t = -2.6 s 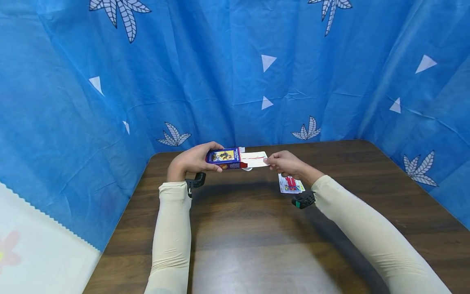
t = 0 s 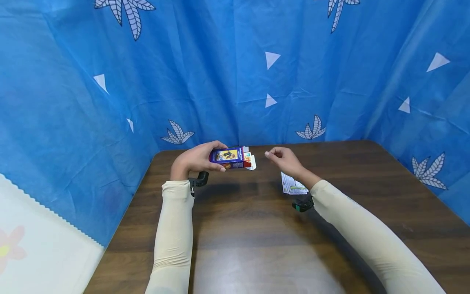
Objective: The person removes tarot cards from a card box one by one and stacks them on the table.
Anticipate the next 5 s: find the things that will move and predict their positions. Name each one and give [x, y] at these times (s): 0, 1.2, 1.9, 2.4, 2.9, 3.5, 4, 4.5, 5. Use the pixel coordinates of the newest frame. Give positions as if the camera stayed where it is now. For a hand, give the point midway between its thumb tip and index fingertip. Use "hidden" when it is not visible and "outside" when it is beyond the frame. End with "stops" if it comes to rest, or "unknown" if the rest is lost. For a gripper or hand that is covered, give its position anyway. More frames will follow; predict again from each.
tarot card with yellow figure: [248, 157] [254, 161] [283, 165] [296, 179] [301, 178] stops
blue illustrated tarot card: hidden hidden hidden hidden hidden hidden [253, 158] [261, 158] [289, 164]
right hand: [269, 158] [261, 169] [290, 154] [297, 170] [279, 157] [247, 166] [259, 166] [275, 162] [298, 155]

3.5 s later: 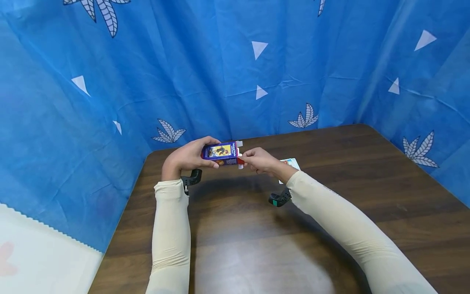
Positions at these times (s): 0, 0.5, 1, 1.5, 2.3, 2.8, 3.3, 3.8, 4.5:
blue illustrated tarot card: hidden [244, 153] [253, 152] [283, 156] [291, 170] [291, 177] stops
white text card with green edging: hidden hidden hidden hidden hidden hidden hidden [248, 151] [291, 161]
right hand: [239, 161] [251, 161] [268, 156] [292, 146] [292, 158] [248, 154] [244, 160] [259, 158] [292, 148]

